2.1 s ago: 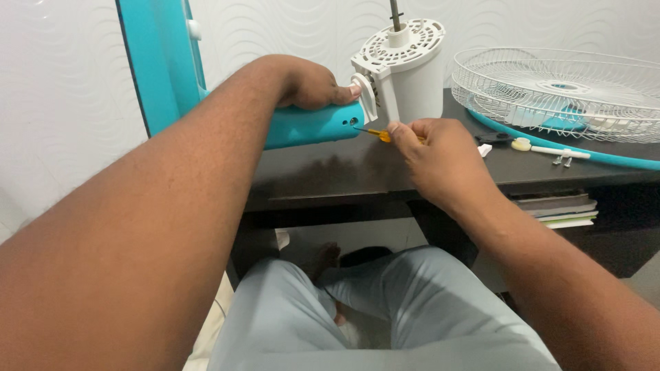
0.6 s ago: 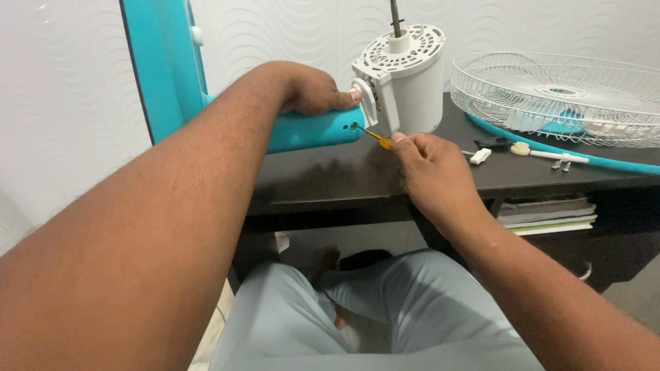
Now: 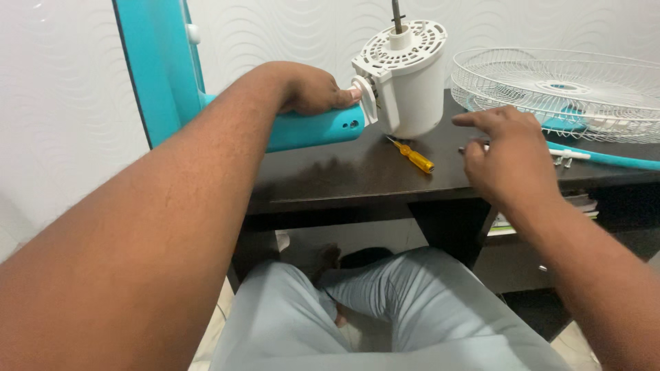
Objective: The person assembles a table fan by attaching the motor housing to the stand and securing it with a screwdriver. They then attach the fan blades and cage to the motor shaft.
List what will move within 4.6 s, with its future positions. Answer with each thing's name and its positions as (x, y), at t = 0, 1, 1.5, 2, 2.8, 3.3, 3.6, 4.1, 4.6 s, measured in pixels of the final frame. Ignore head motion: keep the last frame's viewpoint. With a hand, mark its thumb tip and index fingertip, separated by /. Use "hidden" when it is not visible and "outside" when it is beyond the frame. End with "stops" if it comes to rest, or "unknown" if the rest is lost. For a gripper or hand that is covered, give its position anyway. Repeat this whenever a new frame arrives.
white wing bolt: hidden (369, 153) (355, 147) (356, 139) (360, 140) (360, 129) (359, 139) (371, 124) (364, 136)
left hand: (359, 94)/(331, 100) (370, 110)/(341, 113) (369, 108)/(339, 107) (366, 106)/(336, 109) (370, 105)/(334, 109) (369, 103)/(335, 107) (373, 96)/(339, 103) stops
right hand: (467, 148)/(452, 124) (372, 161)/(375, 154) (361, 149)/(362, 145) (358, 140)/(359, 126) (364, 124)/(371, 132) (359, 131)/(368, 147) (375, 126)/(363, 137) (364, 129)/(366, 147) (357, 141)/(374, 125)

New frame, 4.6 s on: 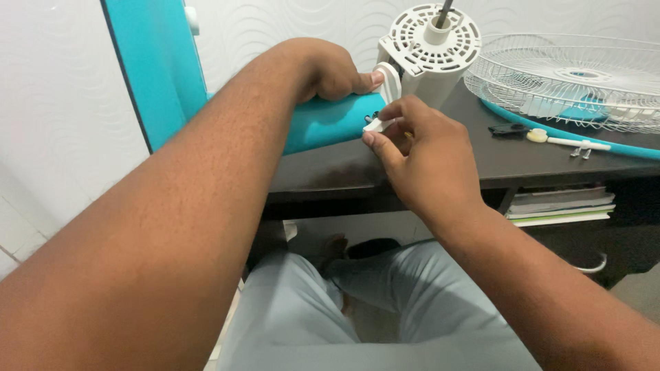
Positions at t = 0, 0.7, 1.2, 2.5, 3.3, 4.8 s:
white wing bolt: (375, 125) (371, 116) (374, 117) (376, 118) (365, 117) (445, 129)
right hand: (368, 130)/(387, 113) (366, 159)/(367, 159) (371, 144)/(385, 135) (359, 162)/(388, 169) (366, 119)/(386, 120) (444, 124)/(479, 123)

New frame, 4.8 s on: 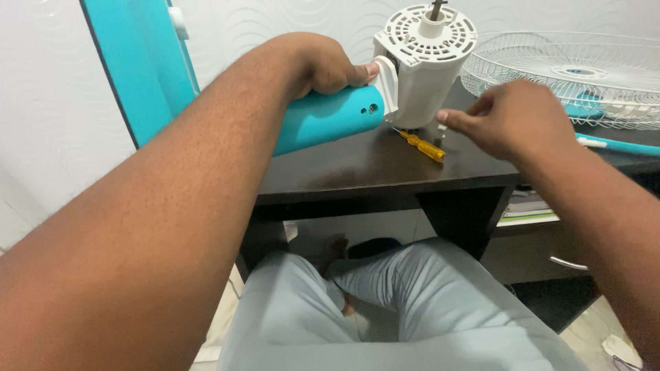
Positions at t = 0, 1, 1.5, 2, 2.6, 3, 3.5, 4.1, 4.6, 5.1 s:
turquoise fan stand with white motor: (297, 123) hidden hidden hidden (261, 58) (258, 48) (262, 50) (250, 56) (243, 62) (265, 56)
yellow screwdriver: (423, 146) (423, 146) (423, 146) (402, 147) outside outside outside outside outside outside
right hand: (442, 124)/(477, 123) (445, 36)/(460, 5) (414, 34)/(426, 9) (406, 157)/(415, 145) outside outside outside outside outside outside

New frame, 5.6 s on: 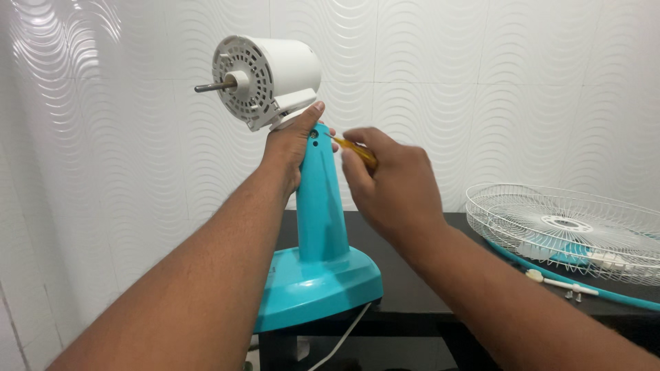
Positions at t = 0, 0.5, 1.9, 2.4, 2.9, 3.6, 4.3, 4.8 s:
yellow screwdriver: (356, 149) hidden (417, 271) stops
white wing bolt: (457, 259) (457, 259) (322, 140) (322, 138) (321, 145) (323, 143) (329, 139) (332, 138)
left hand: (322, 103)/(320, 120) (322, 103)/(321, 122) (324, 100)/(319, 112) (323, 101)/(319, 110) (327, 101)/(322, 116) (309, 99)/(327, 123) stops
right hand: (350, 159)/(350, 145) (410, 277)/(412, 258) (324, 147)/(336, 143) (314, 149)/(319, 130) (339, 142)/(346, 145) (328, 146)/(351, 149) (331, 185)/(333, 194) (332, 158)/(340, 144)

